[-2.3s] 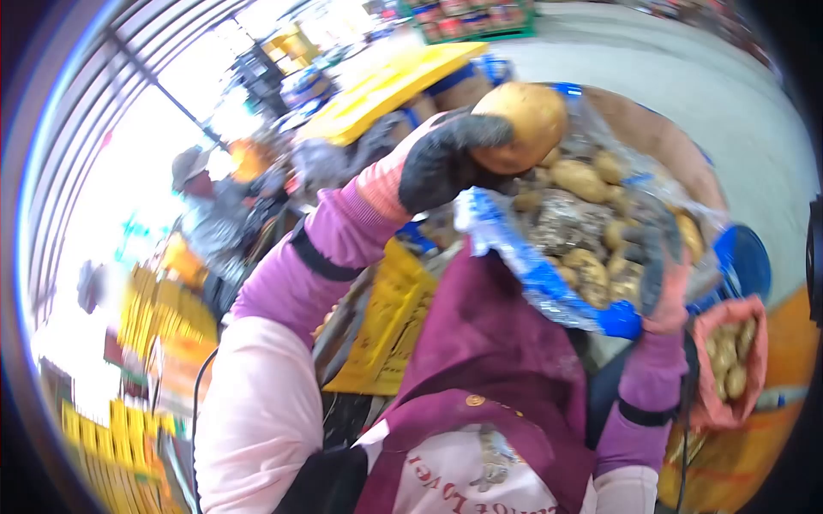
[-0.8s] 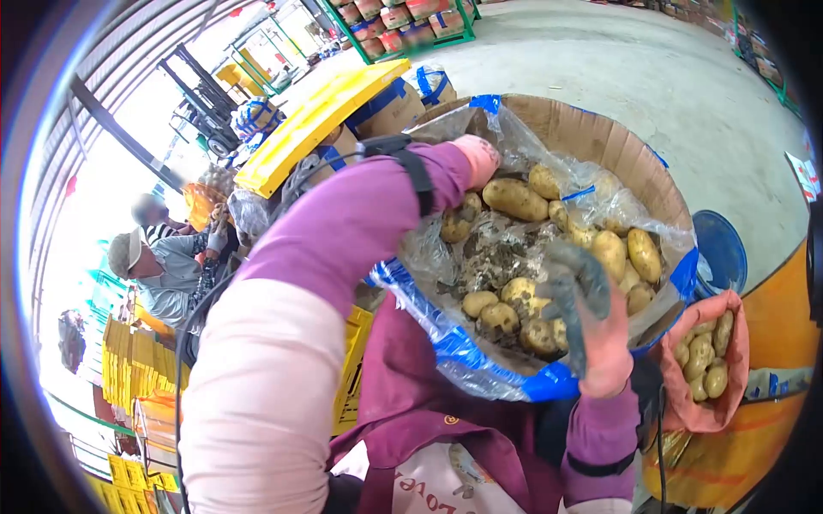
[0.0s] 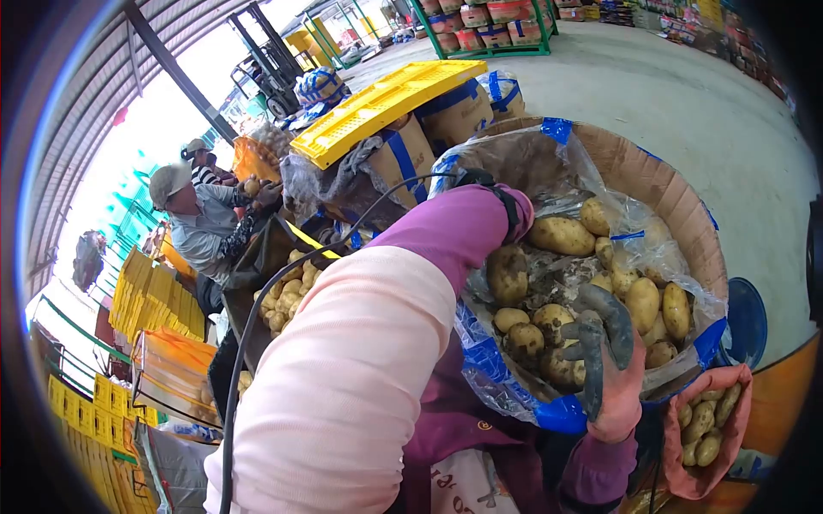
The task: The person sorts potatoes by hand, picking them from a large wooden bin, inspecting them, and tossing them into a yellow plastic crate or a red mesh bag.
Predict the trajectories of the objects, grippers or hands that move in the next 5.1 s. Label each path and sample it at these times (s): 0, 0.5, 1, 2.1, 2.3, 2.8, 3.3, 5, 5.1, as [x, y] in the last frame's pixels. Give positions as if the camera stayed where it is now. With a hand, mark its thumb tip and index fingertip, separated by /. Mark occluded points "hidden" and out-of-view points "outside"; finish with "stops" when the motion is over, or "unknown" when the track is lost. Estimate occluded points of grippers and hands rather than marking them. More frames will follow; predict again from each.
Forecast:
round dirt-speckled potato: hidden [555, 281] [555, 322] [550, 300] [548, 291] [528, 295] [345, 271] hidden hidden
long yellow-brown potato: [561, 236] [561, 236] [561, 236] [561, 236] [561, 236] [561, 236] [561, 236] [359, 210] [269, 260]
left hand: [509, 233]/[517, 222] [535, 312]/[575, 247] [531, 354]/[564, 268] [535, 334]/[552, 259] [538, 324]/[544, 255] [518, 323]/[535, 258] [349, 292]/[334, 245] [356, 229]/[369, 200] [257, 274]/[268, 262]
right hand: [588, 334]/[596, 299] [598, 346]/[608, 297] [540, 374]/[591, 288] [579, 343]/[600, 308] [581, 327]/[593, 292] [565, 336]/[572, 302] [598, 329]/[597, 316] [643, 326]/[650, 297] [647, 323]/[653, 297]

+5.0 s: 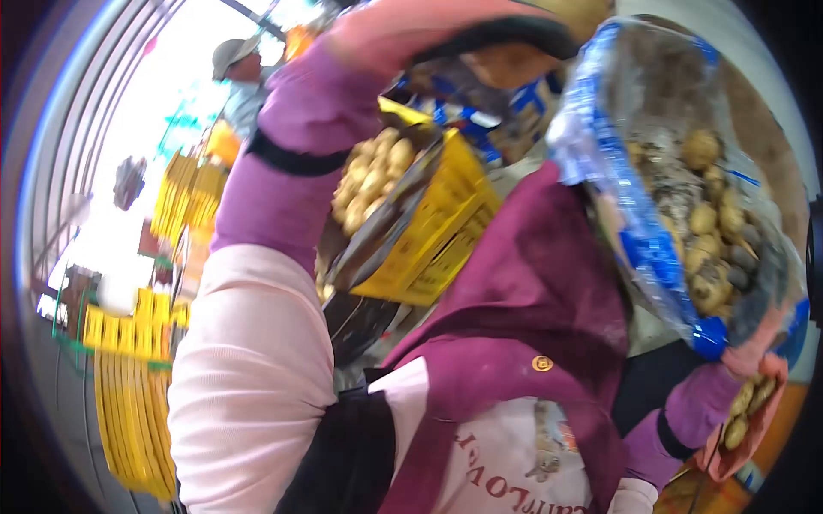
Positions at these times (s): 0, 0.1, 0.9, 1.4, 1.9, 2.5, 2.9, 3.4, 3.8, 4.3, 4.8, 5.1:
long yellow-brown potato: [566, 23] [378, 94] hidden hidden hidden hidden hidden hidden hidden hidden hidden hidden
very large muddy potato: hidden hidden [637, 172] [619, 185] [637, 185] [720, 217] [723, 211] [727, 186] [732, 193] [719, 188] [450, 117] [261, 236]
left hand: [569, 39]/[570, 21] [353, 114]/[375, 97] [341, 57]/[348, 34] [621, 175]/[648, 176] [636, 195]/[647, 171] [700, 212]/[718, 198] [679, 170]/[698, 145] [701, 218]/[704, 114] [688, 210]/[700, 128] [711, 214]/[718, 147] [401, 125]/[440, 98] [241, 242]/[252, 224]
right hand: [756, 268]/[762, 243] [757, 267]/[762, 244] [763, 236]/[757, 219] [774, 239]/[771, 222] [761, 227]/[768, 207] [729, 242]/[742, 200] [716, 243]/[751, 200] [729, 235]/[753, 193] [728, 230]/[759, 191] [696, 246]/[754, 188] [747, 268]/[776, 240] [741, 255]/[758, 230]

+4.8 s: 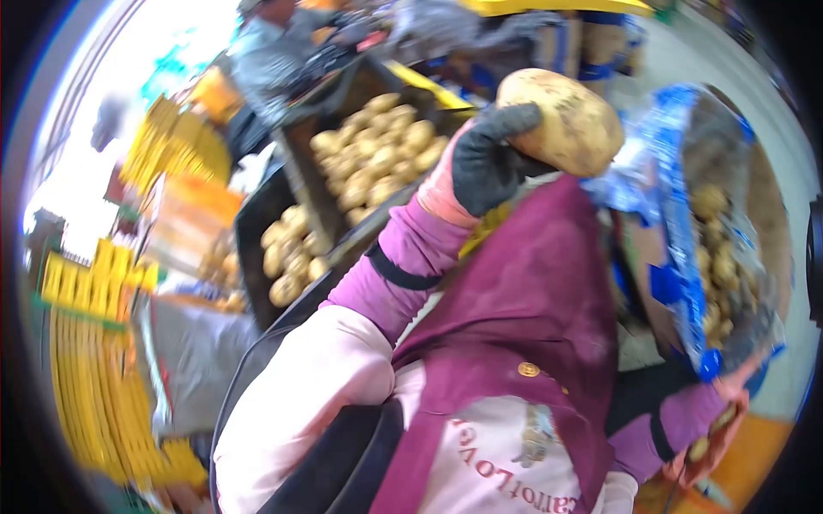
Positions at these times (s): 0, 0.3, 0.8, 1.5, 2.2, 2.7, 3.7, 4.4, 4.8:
very large muddy potato: [561, 122] [255, 195] hidden hidden hidden hidden hidden hidden hidden
smooth oval yellow potato: hidden hidden hidden hidden [807, 257] [767, 245] [469, 79] hidden hidden
left hand: [527, 114]/[554, 99] [235, 199]/[250, 179] [360, 36]/[373, 29] [735, 320]/[743, 270] [748, 270]/[762, 208] [712, 285]/[735, 210] [477, 94]/[473, 75] [693, 319]/[690, 302] [684, 320]/[684, 309]
right hand: [740, 309]/[764, 292] [735, 298]/[750, 280] [676, 295]/[685, 275] [668, 312]/[663, 306] [748, 305]/[743, 262] [723, 283]/[749, 257] [755, 289]/[748, 267] [726, 336]/[753, 344] [723, 337]/[743, 344]

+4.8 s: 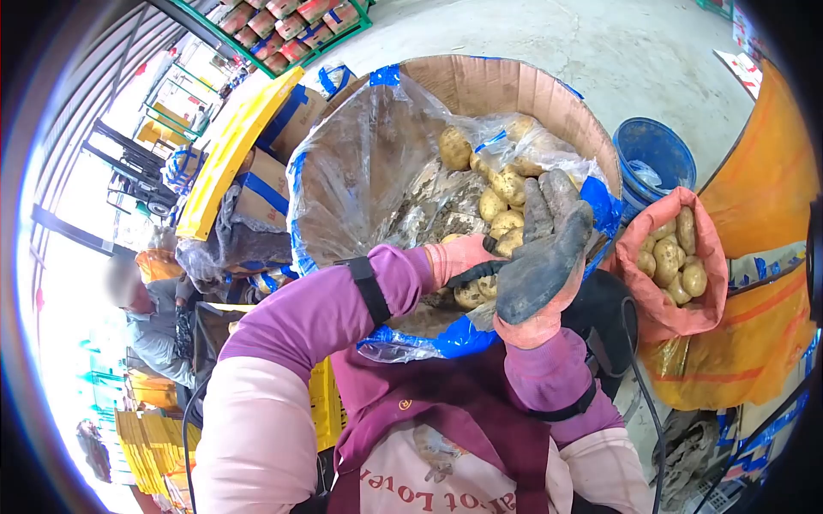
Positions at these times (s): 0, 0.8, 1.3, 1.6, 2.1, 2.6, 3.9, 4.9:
large dirt-patched yellow potato: [455, 247] [459, 183] [212, 379] [251, 457] hidden hidden hidden hidden
large oblong mud-streaked potato: hidden hidden hidden hidden hidden hidden [388, 269] [358, 261]
left hand: [500, 275]/[497, 262] [415, 188]/[455, 160] [208, 408]/[197, 387] [239, 461]/[238, 449] [189, 408]/[188, 402] [431, 218]/[430, 199] [380, 307]/[346, 238] [355, 297]/[338, 227]
right hand: [513, 267]/[545, 239] [517, 225]/[504, 195] [536, 194]/[534, 162] [518, 195]/[516, 168] [487, 248]/[481, 226] [429, 334]/[432, 315] [422, 268]/[420, 238] [413, 264]/[406, 246]

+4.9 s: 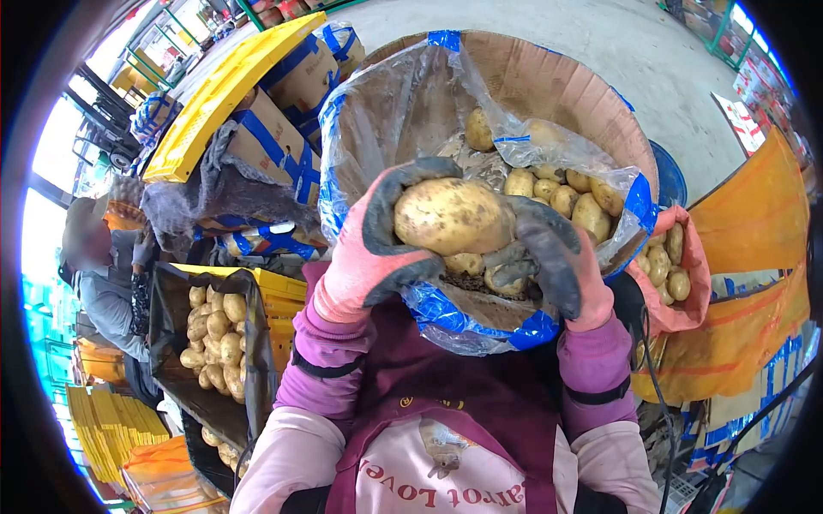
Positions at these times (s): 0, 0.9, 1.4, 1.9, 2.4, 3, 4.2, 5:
large oblong mud-streaked potato: [454, 216] [471, 221] [479, 219] [482, 232] [493, 230] [509, 228] [499, 226] hidden
left hand: [444, 260]/[436, 171] [474, 282]/[450, 171] [482, 281]/[459, 176] [479, 270]/[458, 175] [471, 233]/[472, 196] [465, 264]/[475, 193] [490, 274]/[471, 175] [197, 349]/[193, 339]
right hand: [529, 228]/[507, 209] [536, 229]/[529, 186] [529, 238]/[522, 201] [518, 258]/[514, 200] [504, 253]/[513, 204] [503, 262]/[539, 195] [563, 228]/[548, 193] [502, 284]/[493, 263]

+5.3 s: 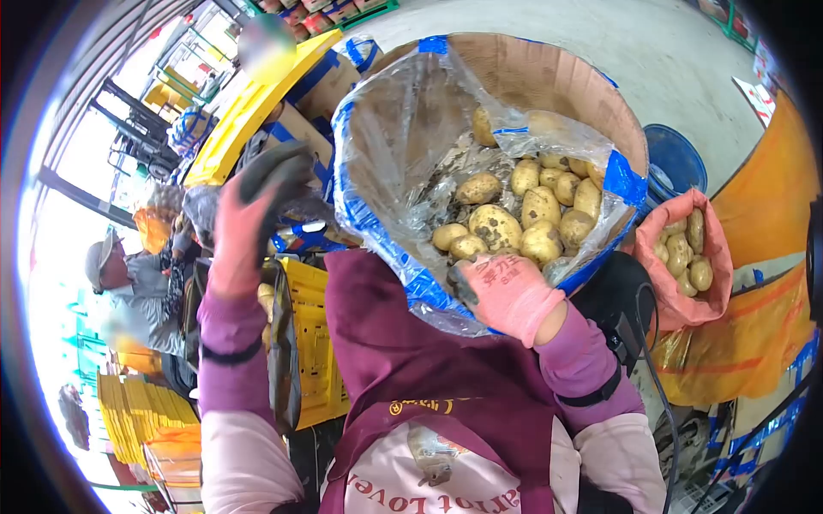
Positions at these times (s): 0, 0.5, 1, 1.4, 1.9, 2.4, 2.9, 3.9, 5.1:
oval brownish speckled potato: [478, 189] [479, 185] [481, 177] [479, 207] [487, 208] [484, 208] [477, 202] [492, 192] [475, 196]
left hand: [294, 179]/[303, 156] [494, 204]/[483, 183] [467, 217]/[477, 138] [475, 252]/[467, 174] [472, 259]/[464, 171] [470, 254]/[467, 171] [461, 240]/[452, 169] [457, 226]/[452, 180] [429, 188]/[438, 165]
right hand: [473, 289]/[471, 277] [482, 291]/[476, 277] [512, 216]/[481, 197] [509, 238]/[490, 215] [504, 233]/[512, 204] [504, 235]/[507, 206] [510, 225]/[499, 198] [528, 193]/[498, 185] [472, 248]/[507, 160]

